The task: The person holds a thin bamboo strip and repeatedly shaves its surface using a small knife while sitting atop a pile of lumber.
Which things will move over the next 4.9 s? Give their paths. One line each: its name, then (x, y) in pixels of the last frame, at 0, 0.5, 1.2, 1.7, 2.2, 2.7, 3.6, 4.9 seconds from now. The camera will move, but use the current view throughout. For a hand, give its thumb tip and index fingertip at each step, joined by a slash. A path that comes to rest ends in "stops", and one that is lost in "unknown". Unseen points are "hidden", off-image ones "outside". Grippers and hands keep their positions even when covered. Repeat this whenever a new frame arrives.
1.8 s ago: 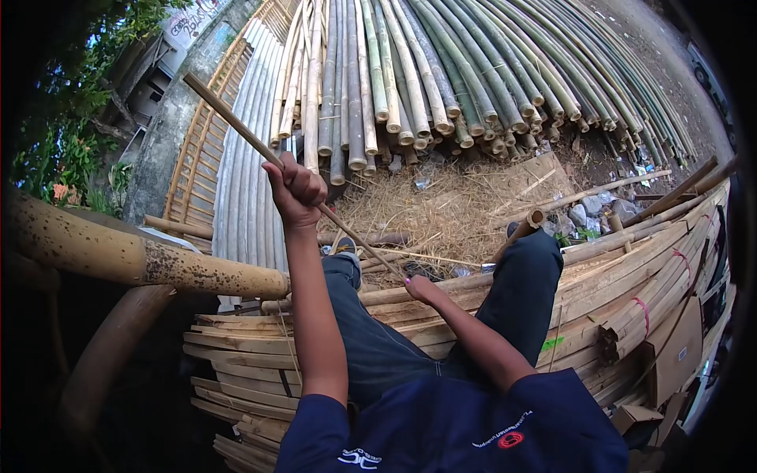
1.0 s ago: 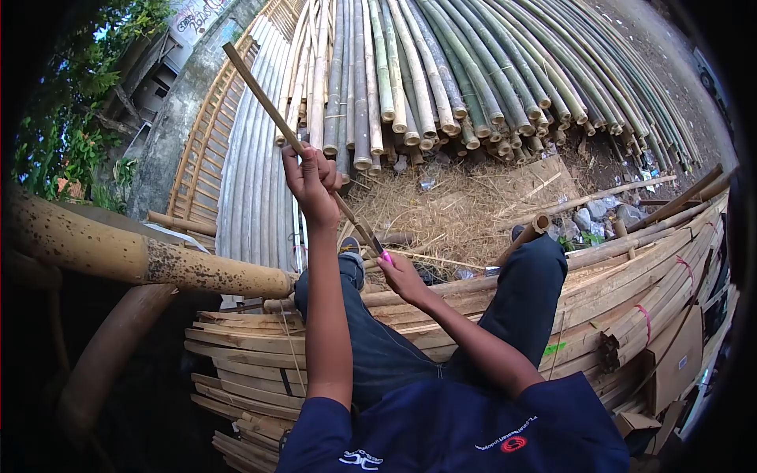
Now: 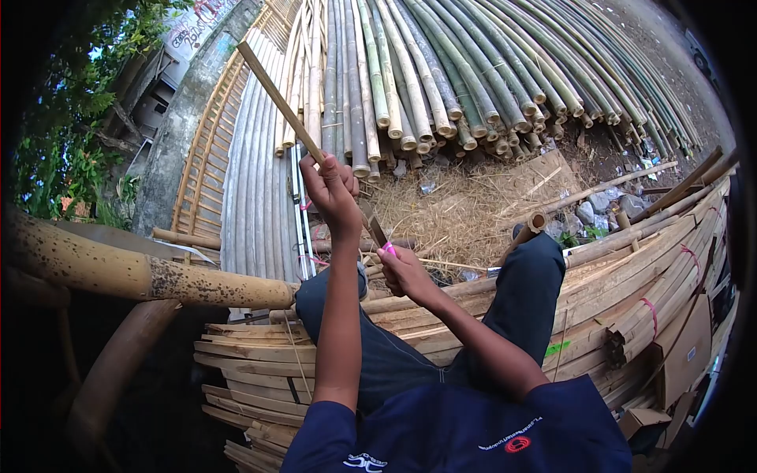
thin bamboo strip: (305, 154) (299, 161) (300, 170) (350, 174) (369, 155) (329, 147) (362, 151) (434, 233)
small knife with pink handle: (383, 241) (395, 273) (395, 271) (449, 194) (430, 194) (409, 221) (411, 217) (441, 200)
right hand: (381, 247)/(390, 260) (396, 277)/(400, 282) (402, 279)/(411, 278) (454, 207)/(467, 213) (421, 206)/(433, 204) (413, 240)/(413, 227) (406, 236)/(412, 225) (428, 217)/(437, 213)

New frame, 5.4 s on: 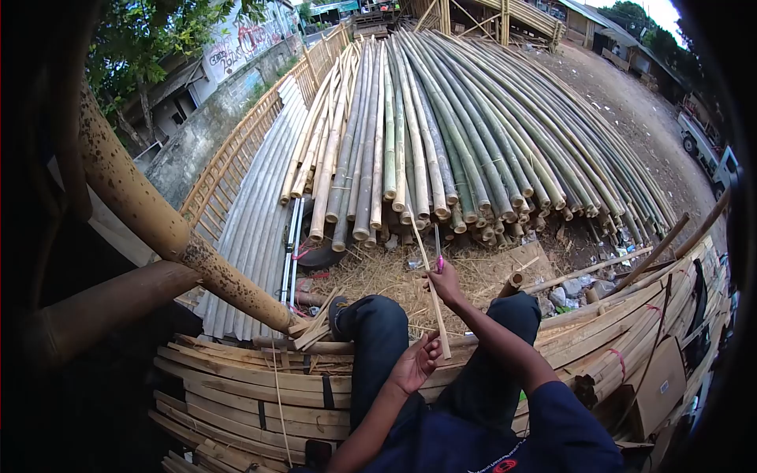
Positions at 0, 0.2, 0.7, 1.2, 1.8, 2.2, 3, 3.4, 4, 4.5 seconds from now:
thin bamboo strip: (428, 274) (434, 291) (424, 331) (413, 348) (406, 329) (416, 308) (416, 284) (411, 279) (428, 278) (409, 290)
small knife with pink handle: (439, 257) (447, 264) (434, 314) (413, 325) (412, 315) (426, 322) (432, 350) (428, 346) (430, 331) (432, 336)
left hand: (421, 334)/(439, 332) (439, 346)/(451, 344) (417, 347)/(428, 348) (416, 347)/(424, 346) (425, 351)/(428, 353) (429, 348)/(433, 352) (434, 356)/(435, 364) (438, 362)/(439, 369) (431, 346)/(434, 352) (433, 347)/(434, 354)
right hand: (428, 268)/(435, 267) (431, 274)/(441, 274) (422, 322)/(426, 325) (406, 341)/(417, 335) (413, 316)/(420, 315) (426, 325)/(431, 322) (434, 351)/(441, 349) (434, 344)/(440, 343) (436, 330)/(446, 329) (436, 336)/(447, 332)

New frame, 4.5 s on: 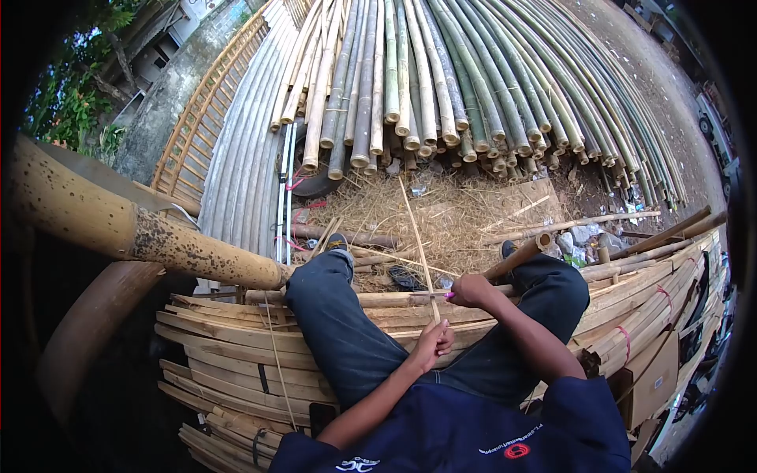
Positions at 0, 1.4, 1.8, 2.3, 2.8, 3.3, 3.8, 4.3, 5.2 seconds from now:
thin bamboo strip: (420, 246) (435, 218) (433, 226) (432, 229) (427, 227) (433, 238) (402, 255) (453, 275) (431, 287)
small knife with pink handle: (444, 296) (442, 297) (439, 295) (428, 289) (422, 296) (454, 254) (430, 287) (450, 281) (437, 258)
left hand: (446, 317)/(447, 325) (441, 302)/(448, 307) (443, 306)/(447, 311) (436, 303)/(441, 308) (422, 301)/(433, 307) (438, 317)/(448, 323) (419, 311)/(427, 313) (437, 332)/(442, 337) (424, 300)/(420, 296)
right hand: (448, 296)/(460, 292) (448, 298)/(454, 293) (444, 295)/(451, 295) (443, 285)/(448, 287) (433, 294)/(440, 291) (463, 257)/(469, 261) (435, 291)/(442, 288) (454, 278)/(464, 277) (432, 268)/(436, 278)

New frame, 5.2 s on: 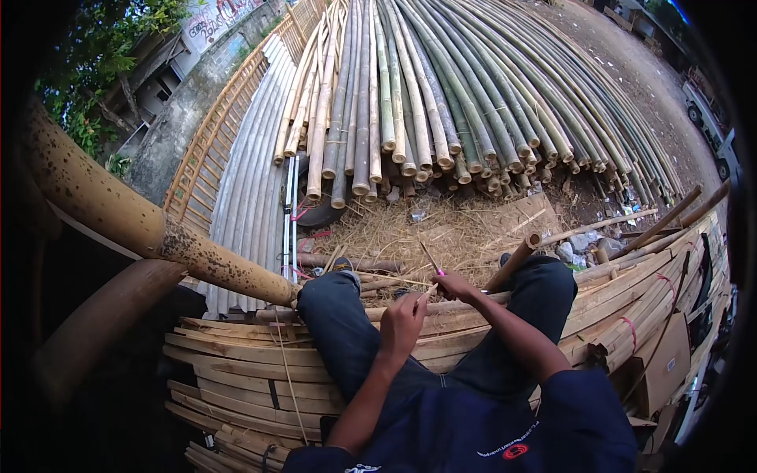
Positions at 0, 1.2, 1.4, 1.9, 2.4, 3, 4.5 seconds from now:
thin bamboo strip: (431, 290) (443, 213) (431, 217) (429, 194) (473, 202) (452, 204) (430, 228)
small knife with pink handle: (435, 266) (446, 243) (427, 278) (419, 292) (466, 229) (451, 244) (443, 244)
left hand: (424, 296)/(420, 294) (432, 292)/(439, 299) (422, 285)/(428, 292) (411, 296)/(416, 306) (443, 315)/(445, 329) (429, 295)/(428, 309) (429, 306)/(437, 317)
right hand: (431, 275)/(436, 285) (444, 246)/(449, 250) (427, 280)/(432, 282) (424, 282)/(431, 283) (468, 218)/(445, 233) (446, 236)/(449, 253) (432, 252)/(426, 259)

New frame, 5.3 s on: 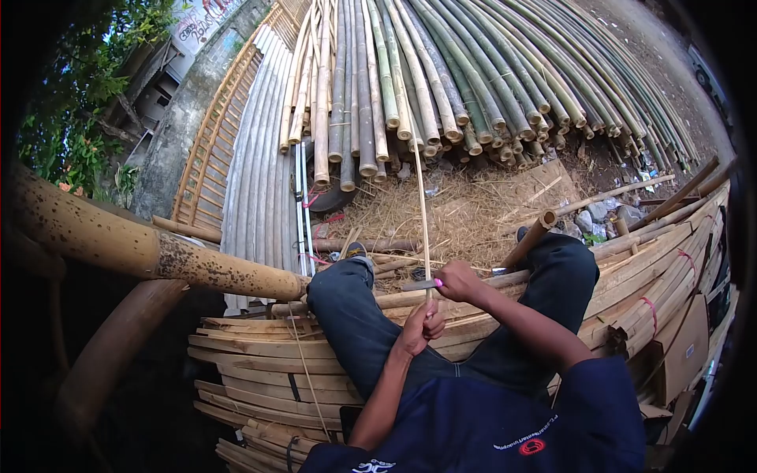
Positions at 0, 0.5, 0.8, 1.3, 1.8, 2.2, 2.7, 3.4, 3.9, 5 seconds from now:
thin bamboo strip: (423, 210) (446, 201) (447, 195) (417, 209) (465, 199) (418, 199) (470, 178) (431, 185) (428, 178) (457, 181)
small knife with pink handle: (427, 284) (469, 208) (462, 213) (430, 281) (480, 208) (429, 284) (452, 238) (431, 261) (427, 272) (453, 239)
left hand: (433, 298)/(433, 315) (453, 308)/(455, 322) (444, 287)/(448, 304) (437, 294)/(438, 302) (451, 317)/(450, 332) (425, 292)/(428, 309) (453, 311)/(451, 330) (429, 284)/(429, 297) (430, 279)/(429, 287) (437, 279)/(435, 288)
right hand: (439, 270)/(449, 273) (454, 216)/(454, 220) (453, 218)/(452, 224) (441, 282)/(446, 280) (482, 209)/(487, 215) (434, 284)/(441, 280) (452, 236)/(460, 242) (437, 260)/(446, 260) (436, 272)/(444, 271) (457, 239)/(463, 244)

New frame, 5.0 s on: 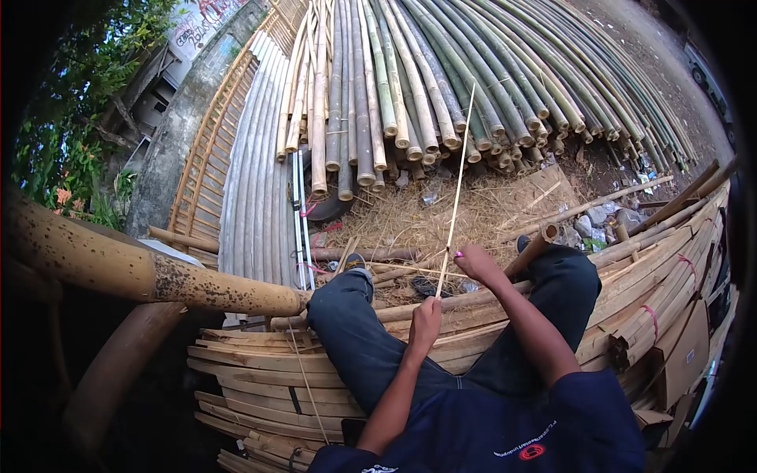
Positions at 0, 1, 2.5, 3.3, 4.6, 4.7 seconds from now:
thin bamboo strip: (458, 195) (451, 208) (463, 179) (448, 185) (444, 197) (441, 190)
small knife with pink handle: (454, 253) (449, 263) (467, 233) (443, 258) (442, 264) (441, 263)
right hand: (457, 254)/(464, 258) (454, 266)/(459, 267) (473, 234)/(477, 239) (449, 262)/(454, 263) (447, 268)/(452, 268) (445, 268)/(451, 268)

